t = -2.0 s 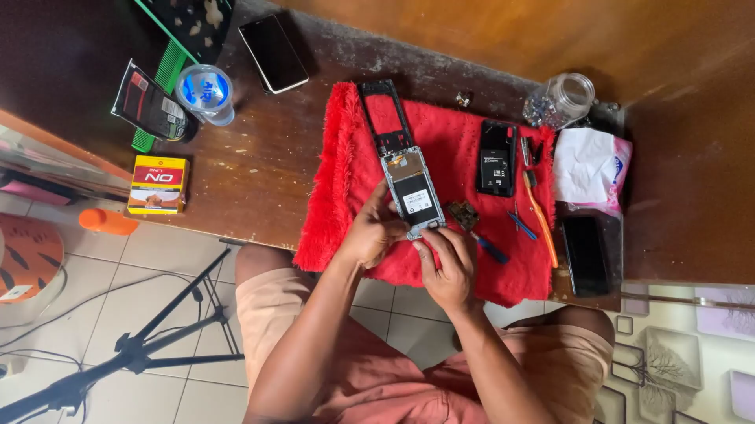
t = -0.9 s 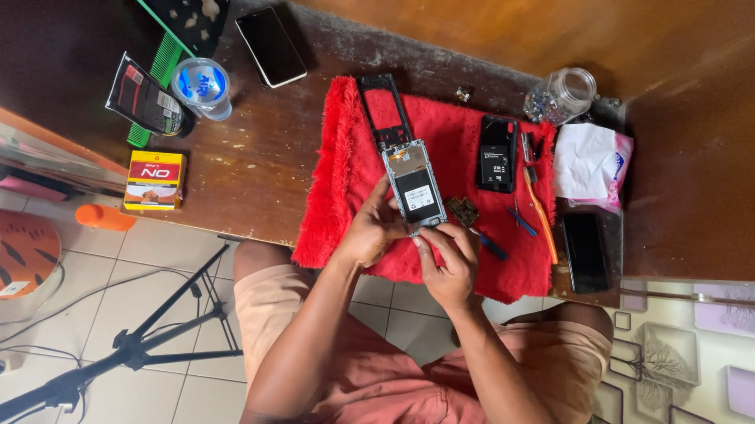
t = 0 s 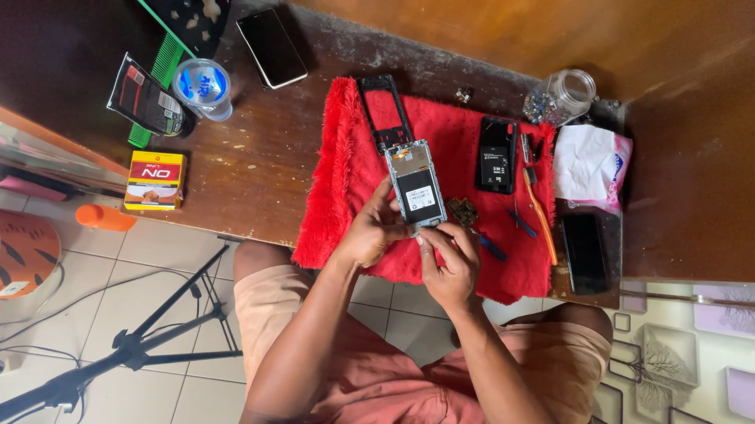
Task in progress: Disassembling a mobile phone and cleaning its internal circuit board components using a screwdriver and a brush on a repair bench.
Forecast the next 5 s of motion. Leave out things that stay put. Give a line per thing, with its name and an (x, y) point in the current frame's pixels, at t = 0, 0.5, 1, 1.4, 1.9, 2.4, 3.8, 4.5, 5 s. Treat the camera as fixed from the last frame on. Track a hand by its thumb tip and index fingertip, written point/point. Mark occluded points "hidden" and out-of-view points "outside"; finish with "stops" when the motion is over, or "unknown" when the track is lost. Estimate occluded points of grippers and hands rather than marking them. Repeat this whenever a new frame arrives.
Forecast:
opened silver phone chassis with white label: (415, 186) (415, 187) (416, 187) (415, 185) (415, 185) (404, 183) (398, 188) (400, 185) (399, 180)
small blue-handled screwdriver: (487, 245) (487, 245) (487, 245) (487, 245) (487, 245) (488, 244) (447, 95) (467, 139) (441, 223)
left hand: (420, 235)/(405, 164) (421, 237)/(405, 166) (422, 236)/(405, 165) (419, 238)/(403, 165) (420, 238)/(404, 168) (412, 229)/(391, 166) (410, 228)/(389, 169) (410, 226)/(385, 166) (409, 225)/(382, 163)
right hand: (420, 236)/(419, 231) (425, 236)/(417, 232) (425, 237)/(419, 233) (422, 235)/(420, 232) (421, 235)/(419, 232) (486, 241)/(493, 234) (446, 91)/(449, 87) (470, 137)/(469, 133) (441, 224)/(444, 217)

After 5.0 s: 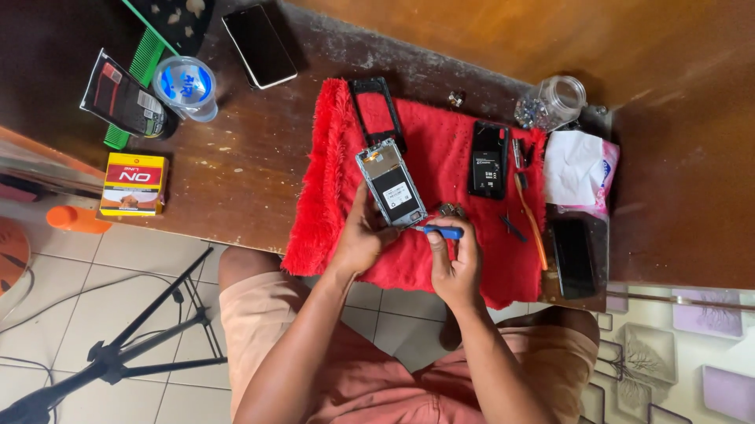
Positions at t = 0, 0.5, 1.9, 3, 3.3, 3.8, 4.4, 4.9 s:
small blue-handled screwdriver: (435, 231) (430, 229) (447, 223) stops
left hand: (402, 231)/(374, 167) (402, 231)/(377, 165) (399, 236)/(410, 212) (413, 221)/(415, 215) (410, 218)/(411, 212) stops
right hand: (434, 231)/(438, 224) (427, 228)/(431, 221) (445, 221)/(447, 220) (450, 220)/(451, 220) (452, 221)/(453, 219) (449, 223)/(450, 219) stops

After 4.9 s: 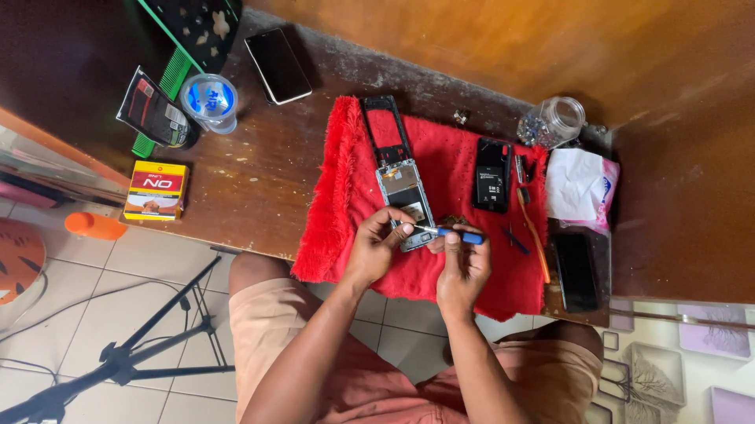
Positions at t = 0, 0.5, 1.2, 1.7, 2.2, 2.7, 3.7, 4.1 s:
small blue-handled screwdriver: (452, 233) (450, 233) (462, 237) (457, 247) (453, 248) (458, 247) (447, 243) (452, 240)
left hand: (415, 224)/(416, 218) (414, 224)/(415, 217) (405, 240)/(412, 205) (408, 236)/(404, 180) (416, 241)/(380, 168) (405, 244)/(381, 168) (408, 239)/(371, 175) (407, 233)/(368, 181)
right hand: (453, 234)/(455, 229) (446, 234)/(451, 228) (462, 240)/(467, 232) (457, 250)/(463, 242) (455, 251)/(460, 241) (459, 249)/(464, 241) (449, 244)/(449, 238) (457, 242)/(457, 235)

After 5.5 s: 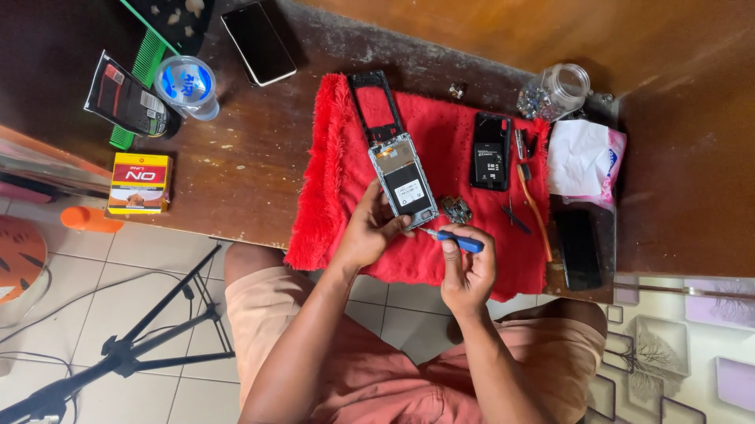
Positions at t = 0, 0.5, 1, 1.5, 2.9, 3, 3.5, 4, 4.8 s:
small blue-handled screwdriver: (452, 239) (455, 237) (449, 239) (447, 238) (441, 237) stops
left hand: (414, 219)/(403, 174) (413, 229)/(398, 169) stops
right hand: (448, 239)/(456, 232) (452, 239)/(458, 232) (447, 239)/(454, 231) (443, 240)/(449, 231) (431, 236)/(439, 229) (430, 237)/(438, 230) (428, 234)/(441, 227) (435, 238)/(436, 227) (427, 241)/(448, 237)

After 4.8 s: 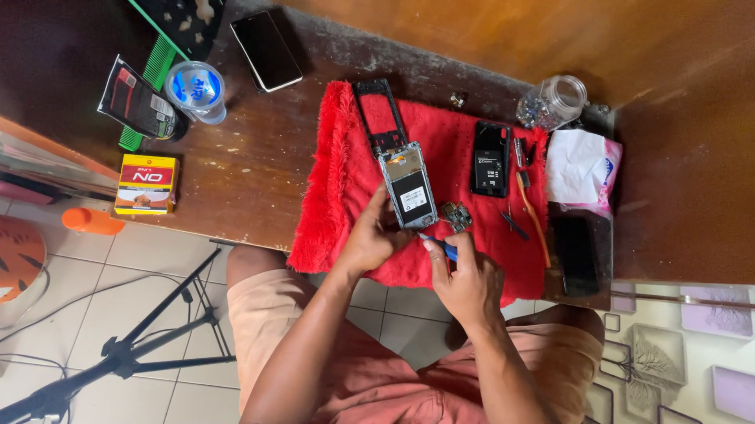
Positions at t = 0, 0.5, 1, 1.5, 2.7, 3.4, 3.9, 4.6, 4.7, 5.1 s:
opened silver phone chassis with white label: (408, 187) (408, 188) (408, 187) (407, 188) (408, 186) (408, 187) (404, 187) (390, 201) stops
small blue-handled screwdriver: (440, 245) (440, 243) (440, 243) (440, 243) (442, 242) (442, 243) (445, 244) (447, 129) (443, 128) (452, 138)
left hand: (416, 239)/(400, 175) (415, 237)/(400, 174) (414, 237)/(395, 170) (414, 236)/(396, 172) (416, 234)/(400, 171) (412, 236)/(397, 171) (411, 228)/(399, 177) (402, 229)/(388, 198) (406, 231)/(388, 194) (407, 230)/(366, 183)
right hand: (429, 245)/(449, 242) (428, 245)/(447, 229) (433, 243)/(448, 240) (427, 245)/(445, 229) (428, 244)/(445, 233) (438, 240)/(449, 241) (438, 244)/(443, 235) (441, 130)/(445, 122) (436, 127)/(440, 121) (454, 139)/(453, 131)

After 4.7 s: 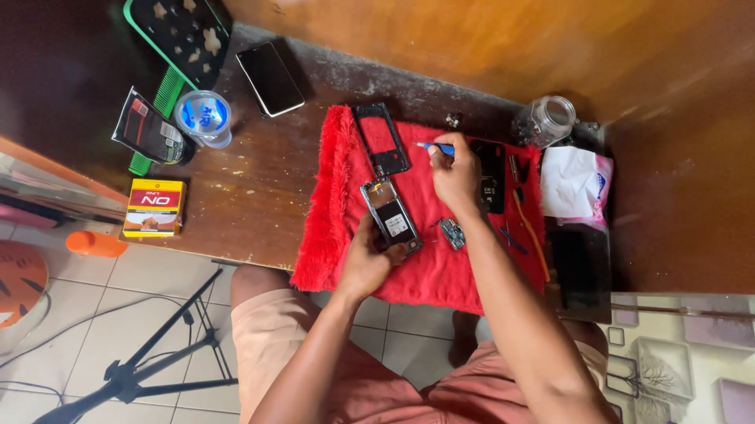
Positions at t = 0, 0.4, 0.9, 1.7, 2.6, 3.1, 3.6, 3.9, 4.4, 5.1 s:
small blue-handled screwdriver: (439, 147) (448, 157) (461, 226) (456, 235) (447, 257) (445, 259) (440, 255) (440, 253) (442, 254) (457, 252)
left hand: (406, 247)/(388, 212) (408, 246)/(366, 202) (398, 222)/(395, 204) (403, 227)/(405, 215) (404, 245)/(405, 234) (404, 245)/(404, 233) (403, 241)/(404, 232) (406, 241)/(409, 228) (405, 241)/(406, 233) (415, 240)/(423, 220)
right hand: (433, 147)/(436, 141) (450, 158)/(449, 151) (467, 231)/(465, 220) (463, 240)/(459, 229) (452, 264)/(448, 252) (450, 265)/(447, 252) (447, 264)/(444, 250) (448, 262)/(445, 247) (450, 264)/(448, 249) (463, 257)/(462, 246)

